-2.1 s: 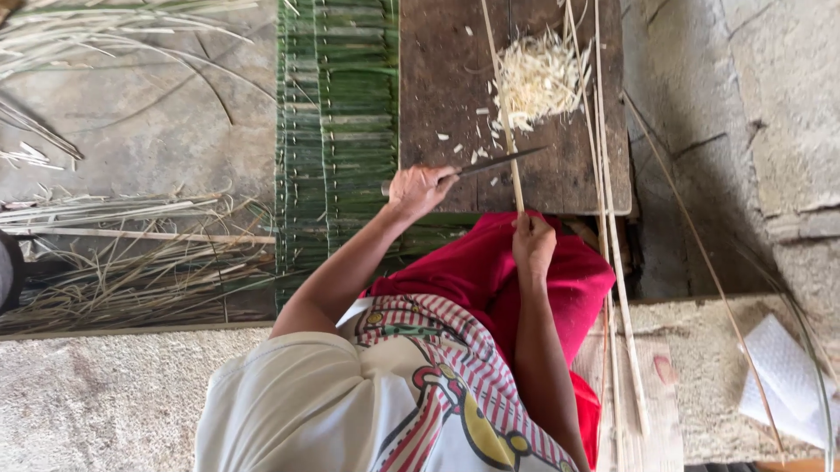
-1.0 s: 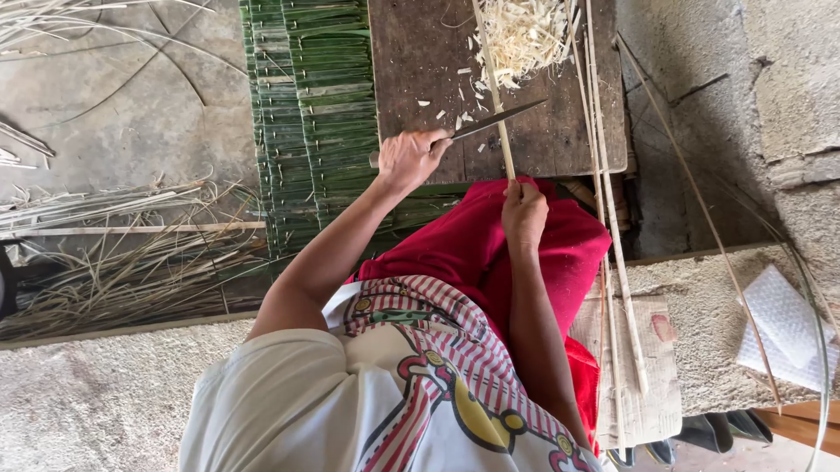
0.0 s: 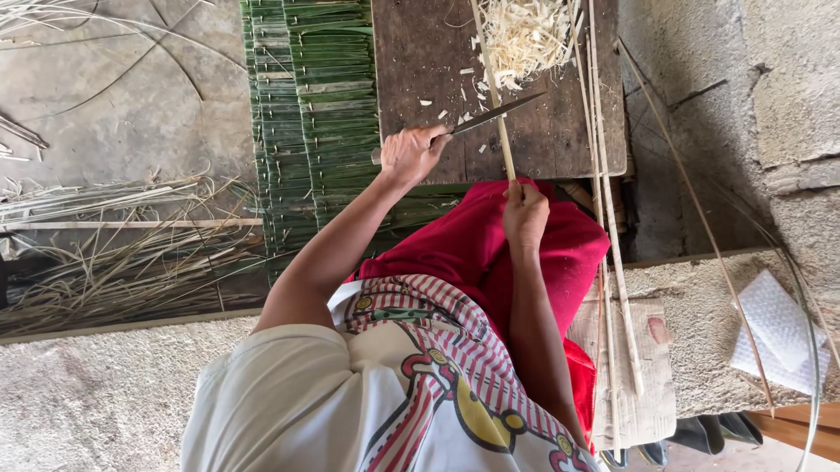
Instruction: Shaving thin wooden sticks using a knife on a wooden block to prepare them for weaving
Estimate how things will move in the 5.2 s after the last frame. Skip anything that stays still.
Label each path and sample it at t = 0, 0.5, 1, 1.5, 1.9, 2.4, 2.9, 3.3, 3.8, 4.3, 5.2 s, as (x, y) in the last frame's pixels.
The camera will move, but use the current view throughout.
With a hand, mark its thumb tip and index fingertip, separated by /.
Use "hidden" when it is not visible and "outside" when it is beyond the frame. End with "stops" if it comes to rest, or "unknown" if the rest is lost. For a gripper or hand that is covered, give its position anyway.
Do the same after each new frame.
long knife: (462, 127) (478, 114) (476, 114) (480, 119) (471, 83) (478, 112) (478, 102) (483, 112) (475, 116) (474, 144) (482, 137)
thin wooden stick: (493, 92) (500, 91) (504, 89) (501, 92) (494, 90) (498, 94) (496, 96) (507, 98) (501, 101) (495, 104) (490, 68)
left hand: (445, 138)/(445, 143) (463, 132)/(460, 133) (459, 127)/(458, 132) (465, 131)/(462, 133) (459, 90)/(460, 85) (464, 121)/(458, 128) (463, 109)/(458, 120) (469, 117)/(469, 115) (458, 120)/(453, 129) (459, 153)/(459, 156) (470, 147)/(467, 149)

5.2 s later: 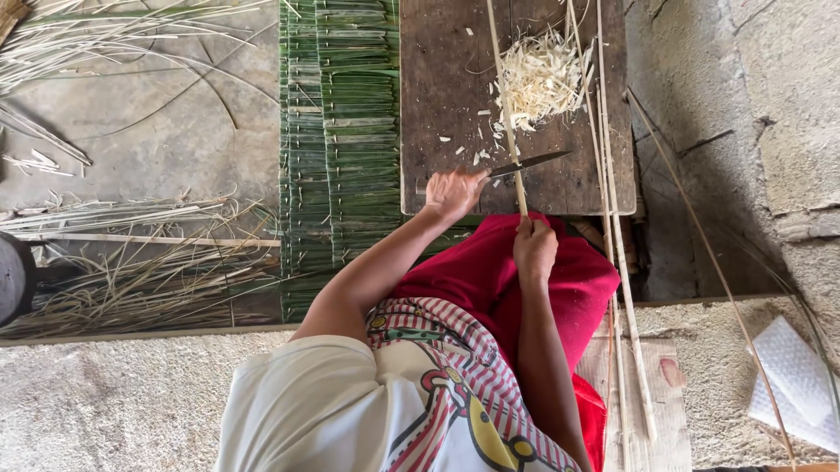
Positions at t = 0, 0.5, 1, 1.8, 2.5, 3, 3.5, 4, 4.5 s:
long knife: (496, 172) (498, 171) (483, 183) (484, 191) (480, 188) (478, 189) (477, 188) (482, 183) (498, 175)
thin wooden stick: (505, 110) (501, 108) (500, 105) (498, 100) (501, 100) (500, 100) (501, 98) (509, 98) (530, 95)
left hand: (485, 180)/(482, 182) (483, 177)/(478, 185) (468, 194)/(468, 196) (472, 206)/(473, 203) (464, 199)/(465, 200) (465, 197)/(466, 200) (464, 197)/(465, 199) (466, 189)/(467, 191) (474, 185)/(477, 184)
right hand: (526, 218)/(519, 231) (522, 220)/(514, 231) (522, 220)/(513, 231) (522, 221)/(513, 231) (525, 221)/(515, 230) (524, 220)/(515, 229) (523, 220)/(513, 230) (532, 217)/(521, 226) (543, 213)/(533, 223)

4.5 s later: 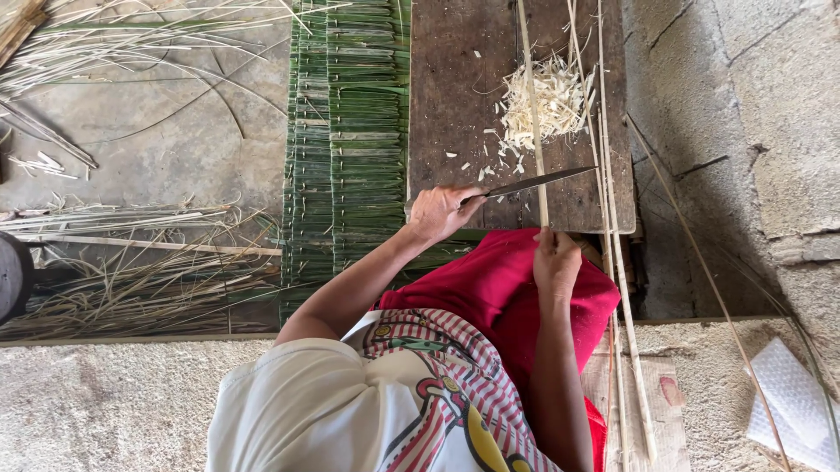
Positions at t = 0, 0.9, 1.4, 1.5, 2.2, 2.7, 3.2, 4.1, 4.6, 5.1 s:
thin wooden stick: (534, 115) (512, 113) (515, 120) (513, 119) (518, 119) (526, 152) (526, 152) (518, 155) stops
left hand: (479, 199)/(482, 198) (473, 209)/(474, 209) (474, 208)/(474, 207) (475, 209)/(475, 207) (483, 211)/(483, 214) (481, 210)/(487, 204) (479, 208)/(483, 205) (487, 198)/(489, 200) (490, 208)/(490, 208) (495, 189)/(499, 186)
right hand: (545, 229)/(535, 238) (522, 232)/(511, 240) (528, 235)/(519, 244) (536, 235)/(525, 243) (539, 235)/(532, 248) (538, 233)/(530, 246) (539, 232)/(530, 247) (534, 236)/(523, 251) stops

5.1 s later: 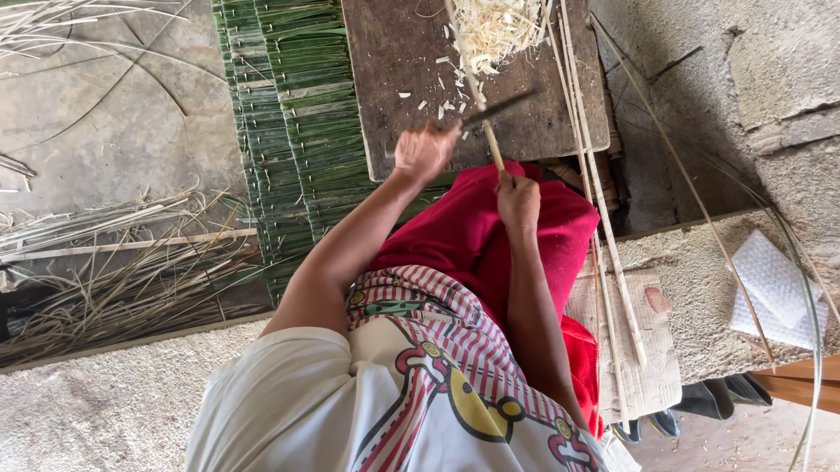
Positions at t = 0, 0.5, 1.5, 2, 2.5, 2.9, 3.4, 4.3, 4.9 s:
long knife: (466, 122) (464, 140) (464, 133) (443, 93) (458, 123) (463, 104) (425, 129) (429, 114) (432, 117)
thin wooden stick: (474, 87) (478, 91) (474, 91) (456, 88) (462, 82) (438, 43) (462, 38) (453, 55) (457, 55)
left hand: (457, 128)/(460, 124) (449, 152)/(450, 153) (445, 147)/(446, 145) (429, 108)/(434, 105) (442, 140)/(441, 137) (451, 123)/(455, 113) (404, 143)/(411, 131) (421, 128)/(426, 124) (420, 132)/(422, 128)

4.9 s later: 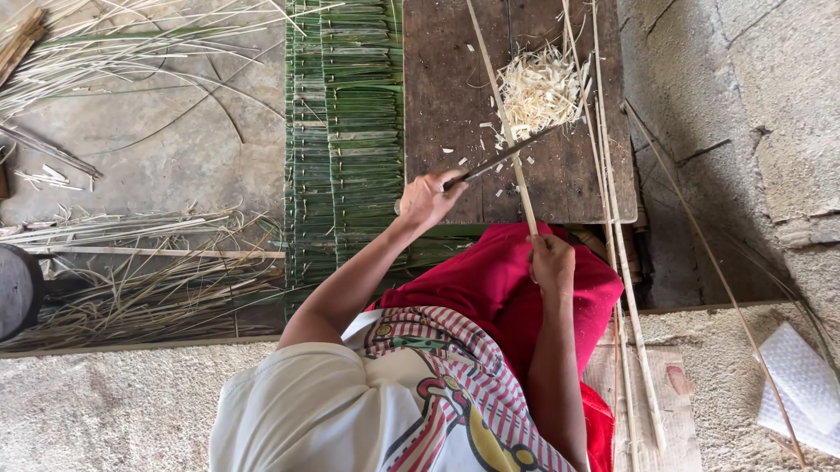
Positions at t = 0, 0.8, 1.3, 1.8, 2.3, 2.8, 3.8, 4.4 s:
long knife: (475, 170) (484, 175) (475, 188) (475, 185) (484, 199) (479, 196) (487, 199) (485, 188)
thin wooden stick: (504, 121) (520, 143) (514, 149) (515, 151) (520, 156) (515, 155) (513, 154) (502, 156)
left hand: (463, 182)/(465, 178) (466, 192)/(468, 181) (461, 203)/(464, 193) (459, 202)/(465, 193) (465, 211)/(471, 202) (464, 207)/(469, 203) (474, 209)/(476, 207) (475, 194)/(474, 199)
right hand: (534, 237)/(527, 242) (534, 224)/(533, 226) (523, 232)/(517, 239) (526, 235)/(517, 244) (534, 233)/(521, 244) (530, 234)/(519, 243) (530, 238)/(518, 250) (522, 239)/(512, 253)

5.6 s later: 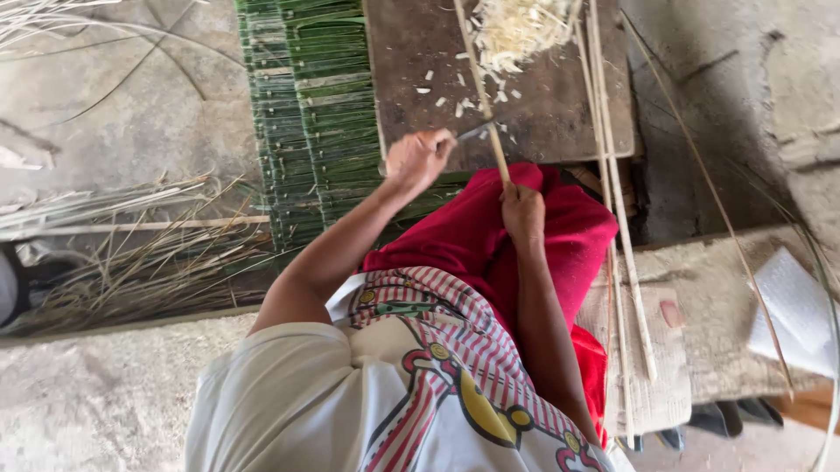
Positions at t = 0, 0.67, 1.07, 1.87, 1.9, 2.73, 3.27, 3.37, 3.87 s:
long knife: (455, 140) (468, 157) (469, 154) (470, 154) (470, 154) (470, 161) stops
thin wooden stick: (482, 92) (468, 51) (467, 40) (466, 39) (466, 39) (469, 51) stops
left hand: (453, 144)/(452, 153) (446, 168)/(454, 168) (451, 164)/(458, 161) (450, 165)/(458, 162) (450, 165)/(458, 162) (453, 172)/(457, 173) stops

